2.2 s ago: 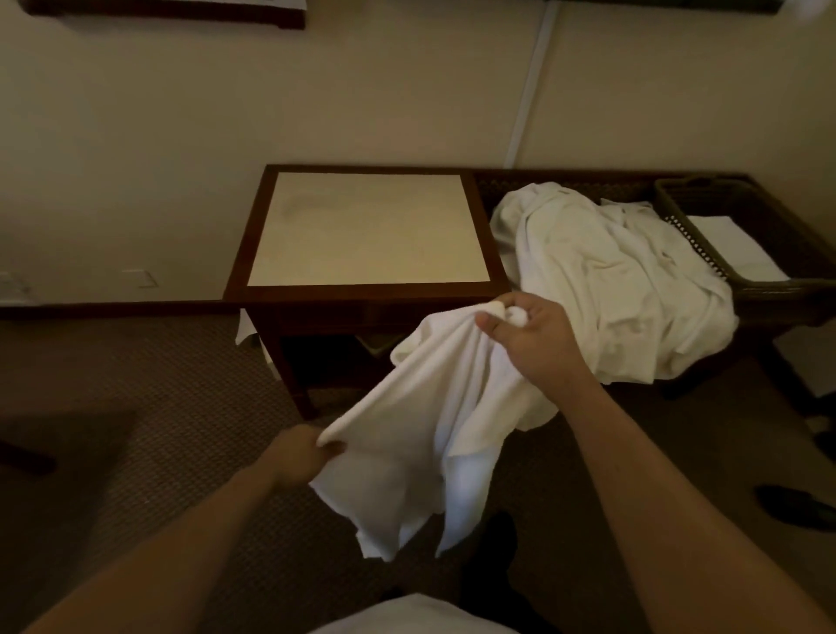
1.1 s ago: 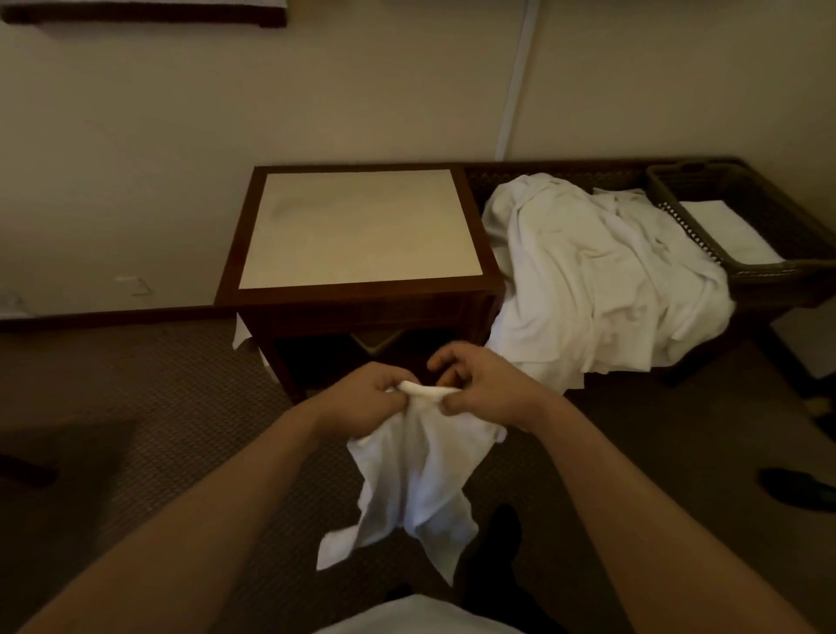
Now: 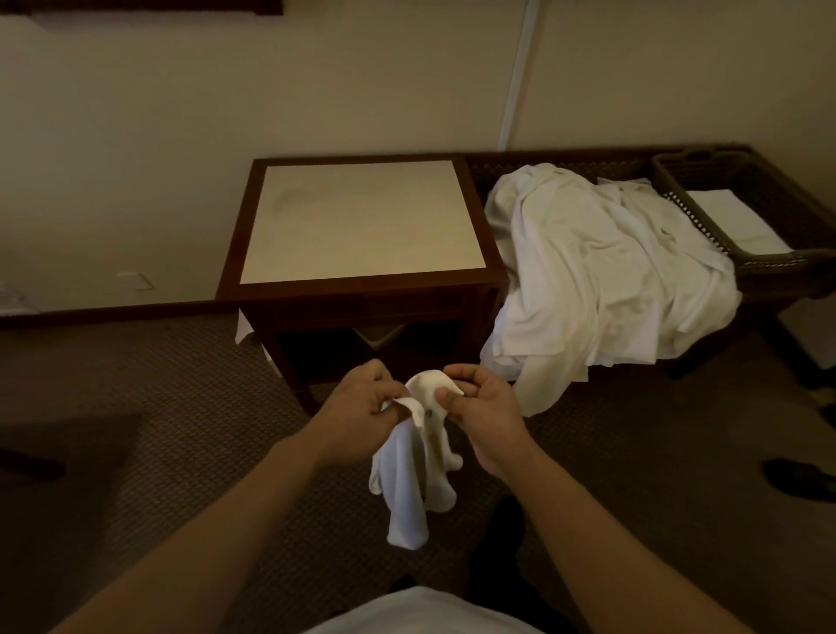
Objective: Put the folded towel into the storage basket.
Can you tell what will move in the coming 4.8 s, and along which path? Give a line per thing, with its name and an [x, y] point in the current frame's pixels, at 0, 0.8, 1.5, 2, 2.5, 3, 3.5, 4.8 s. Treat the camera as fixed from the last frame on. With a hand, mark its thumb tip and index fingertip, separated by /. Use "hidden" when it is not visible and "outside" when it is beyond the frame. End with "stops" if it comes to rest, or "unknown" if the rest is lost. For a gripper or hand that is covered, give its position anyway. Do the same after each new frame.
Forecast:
white towel: [413, 460] [403, 489] [410, 487] [411, 477] [445, 443] [445, 411] [422, 402] [402, 314]
left hand: [406, 404]/[412, 412] [417, 397]/[417, 407] [427, 395]/[428, 390] [423, 394]/[427, 392] [429, 388]/[433, 397] [391, 396]/[401, 391] [335, 381]/[341, 380] [295, 270]/[311, 253]
right hand: [437, 394]/[440, 373] [429, 382]/[421, 370] [437, 377]/[433, 379] [443, 380]/[437, 360] [455, 342]/[433, 314] [475, 303]/[465, 273] [505, 265]/[497, 242] [482, 297]/[474, 306]

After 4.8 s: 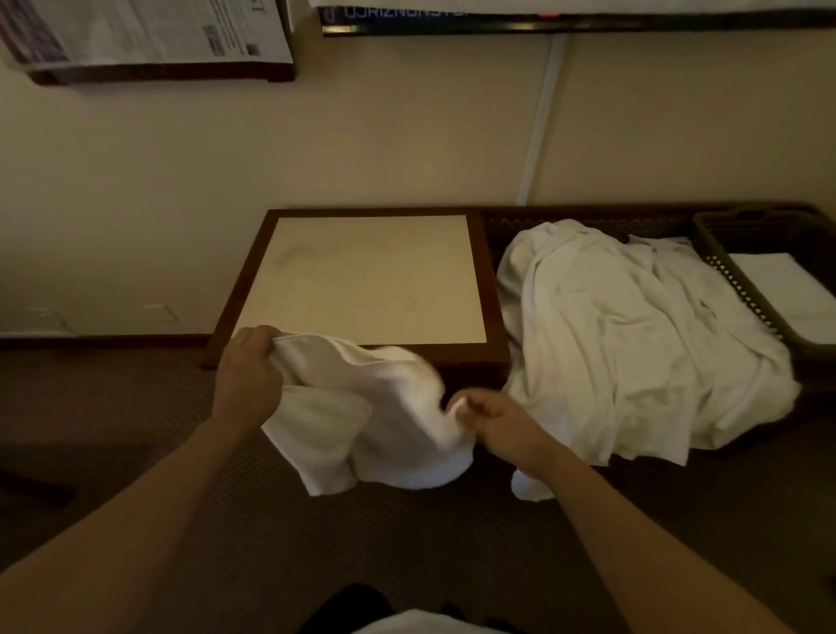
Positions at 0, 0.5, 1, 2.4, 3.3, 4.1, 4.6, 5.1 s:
white towel: [368, 416] [385, 416] [353, 384] [419, 273] [382, 269] [368, 266] [384, 272] [366, 268]
left hand: [258, 360]/[278, 340] [254, 359]/[276, 343] [261, 340]/[264, 336] [378, 203]/[367, 207] [313, 202]/[304, 202] [285, 227]/[272, 220] [275, 288]/[282, 287] [250, 306]/[258, 311]
right hand: [461, 401]/[450, 412] [528, 323]/[516, 323] [522, 329]/[520, 320] [505, 202]/[511, 204] [369, 216]/[376, 204] [357, 224]/[365, 215] [337, 303]/[348, 289] [335, 297]/[347, 281]

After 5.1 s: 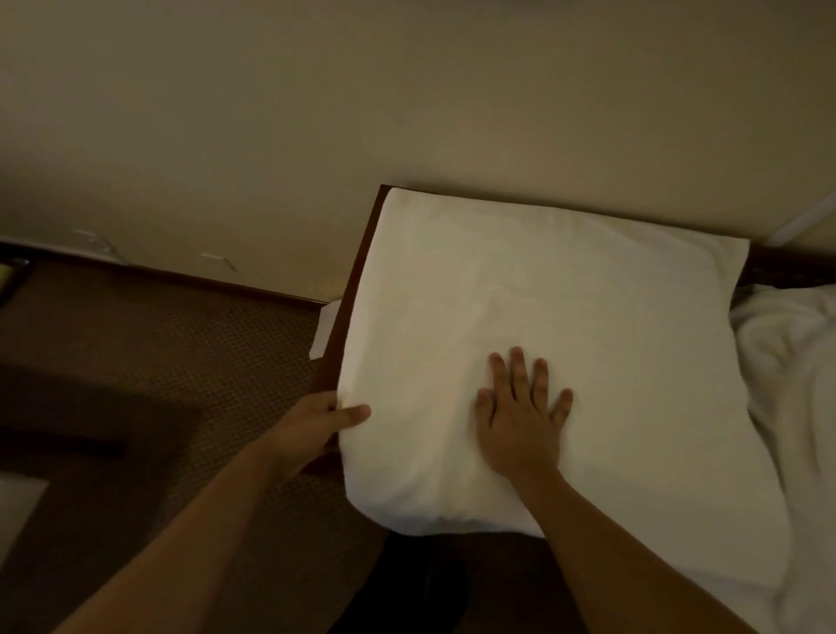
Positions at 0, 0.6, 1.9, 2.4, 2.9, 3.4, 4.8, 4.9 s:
white towel: [555, 366] [545, 372] [541, 378] [531, 376] [530, 380] stops
left hand: [368, 405]/[374, 402] [306, 456]/[301, 439] [437, 475]/[438, 423] [401, 464]/[376, 409] [452, 459]/[445, 408] stops
right hand: [489, 392]/[502, 356] [483, 395]/[498, 359] [475, 503]/[486, 448] [645, 492]/[675, 473] [761, 524]/[756, 522] [790, 524]/[780, 526] [819, 512]/[806, 525] [826, 519]/[816, 525]

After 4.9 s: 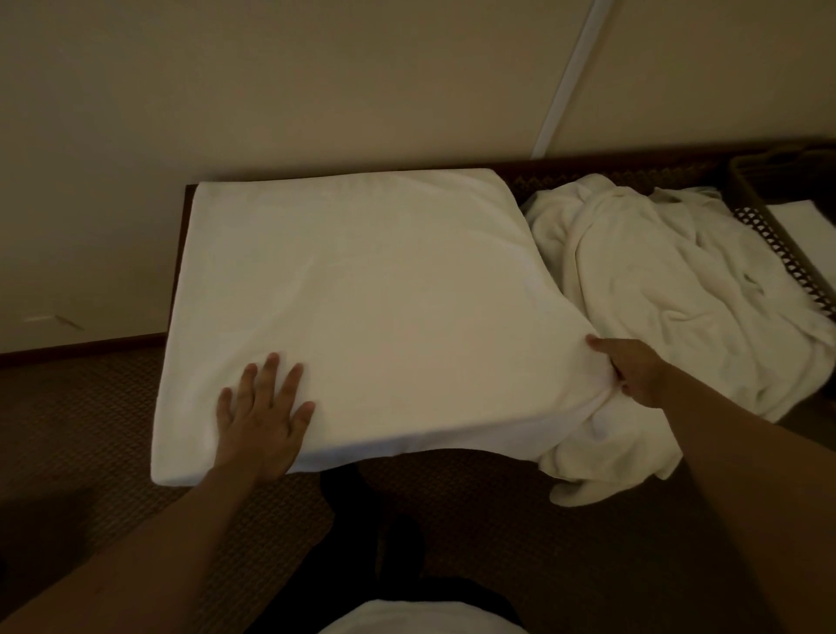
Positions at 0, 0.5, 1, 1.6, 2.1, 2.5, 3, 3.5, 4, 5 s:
white towel: [363, 314] [363, 317] [361, 319] [363, 324] [369, 310] [366, 315] [355, 304] [343, 295] [355, 290] [373, 271]
left hand: [305, 404]/[294, 365] [299, 406]/[289, 363] [300, 407]/[289, 366] [277, 402]/[268, 365] [310, 410]/[299, 373] [261, 398]/[236, 364] [283, 265]/[270, 236] [237, 215]/[213, 190] [387, 192]/[374, 170] [331, 205]/[324, 186]
right hand: [587, 337]/[588, 346] [593, 360]/[603, 367] [597, 382]/[595, 381] [605, 391]/[608, 381] [400, 408]/[406, 368] [353, 404]/[362, 365] [352, 259]/[367, 231] [300, 215]/[307, 195] [503, 188]/[506, 201] [409, 193]/[418, 173]

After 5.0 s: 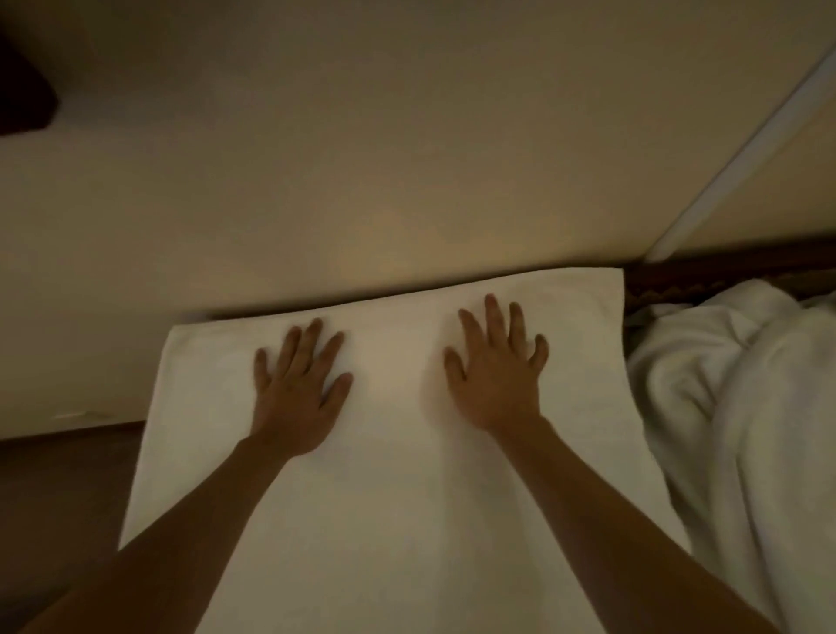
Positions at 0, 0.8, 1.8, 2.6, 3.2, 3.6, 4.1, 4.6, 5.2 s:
white towel: [398, 484] [339, 563] [336, 580] [452, 458] [452, 443] [453, 450] [454, 472] [451, 504] outside
left hand: [341, 374]/[334, 333] [160, 376]/[157, 379] [332, 272]/[327, 258] [357, 313]/[346, 284] [348, 307]/[328, 304] [395, 352]/[378, 316] [314, 373]/[321, 383] [321, 417]/[306, 418] outside
right hand: [453, 351]/[467, 312] [50, 623]/[115, 580] [402, 503]/[400, 557] [528, 292]/[539, 310] [546, 274]/[553, 287] [481, 335]/[492, 297] [522, 352]/[559, 317] [527, 392]/[551, 351] outside

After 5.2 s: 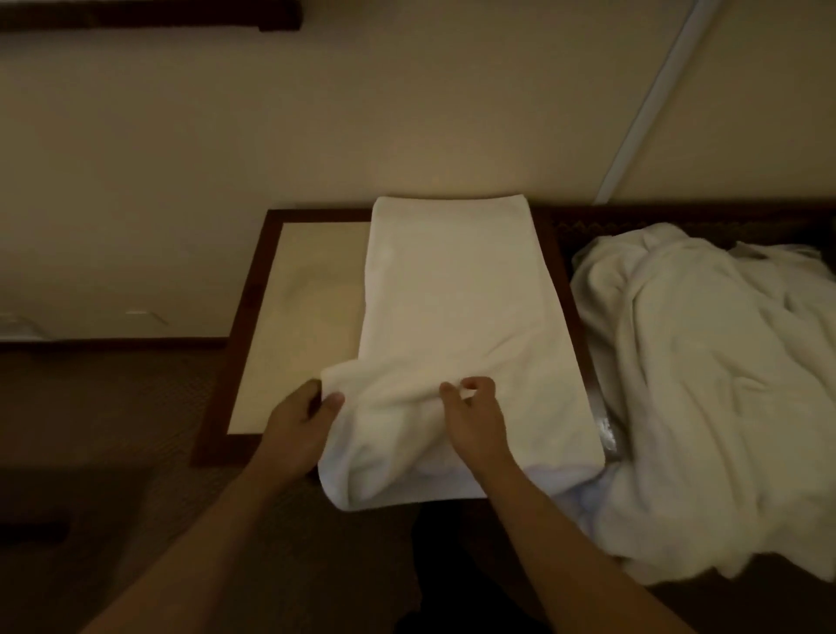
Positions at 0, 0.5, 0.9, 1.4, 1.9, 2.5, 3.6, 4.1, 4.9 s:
white towel: [460, 342] [473, 394] [474, 372] [465, 371] [463, 371] [462, 357] [456, 345] [453, 337] [454, 331]
left hand: [338, 391]/[341, 391] [455, 532]/[466, 549] [358, 455]/[378, 466] [356, 470]/[358, 477] [362, 470]/[345, 474] [360, 423]/[351, 428] [362, 353]/[358, 372] [361, 317]/[356, 332] [371, 255]/[366, 275]
right hand: [443, 381]/[460, 382] [592, 500]/[587, 502] [580, 460]/[569, 454] [582, 477]/[575, 488] [573, 471]/[571, 492] [571, 431]/[578, 463] [557, 361]/[563, 390] [549, 338]/[550, 357] [536, 283]/[542, 298]

